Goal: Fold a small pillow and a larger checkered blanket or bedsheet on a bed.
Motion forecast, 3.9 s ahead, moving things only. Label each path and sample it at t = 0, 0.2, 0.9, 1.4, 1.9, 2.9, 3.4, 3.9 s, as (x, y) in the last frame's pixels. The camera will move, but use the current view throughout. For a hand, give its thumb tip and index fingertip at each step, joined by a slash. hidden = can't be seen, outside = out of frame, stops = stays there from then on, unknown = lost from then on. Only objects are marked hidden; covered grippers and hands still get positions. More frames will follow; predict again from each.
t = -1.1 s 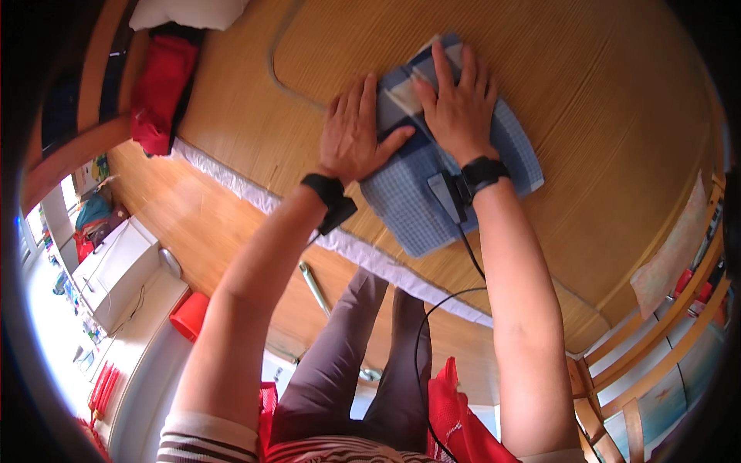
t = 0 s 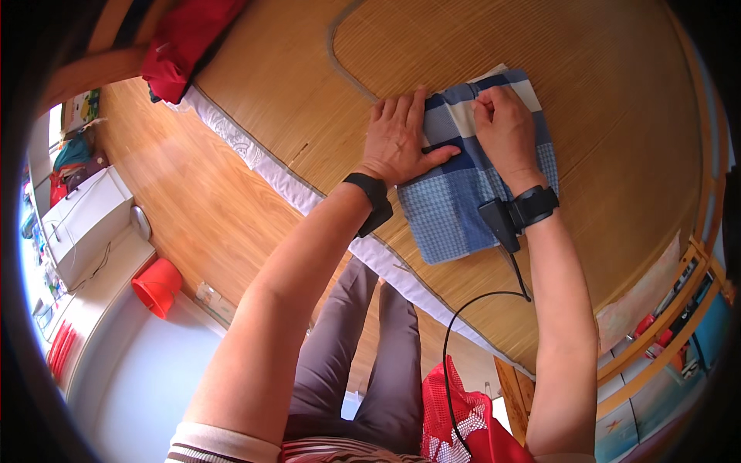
left hand: (457, 154)/(420, 86) (456, 152)/(418, 86) (374, 132)/(364, 124) (366, 135)/(372, 119) (347, 147)/(344, 145) (385, 106)/(376, 122) (463, 149)/(469, 105) (462, 121)/(440, 87)
right hand: (476, 102)/(485, 103) (473, 102)/(478, 101) (517, 80)/(523, 83) (519, 72)/(525, 81) (542, 75)/(547, 85) (537, 79)/(537, 82) (476, 170)/(503, 138) (481, 194)/(507, 170)

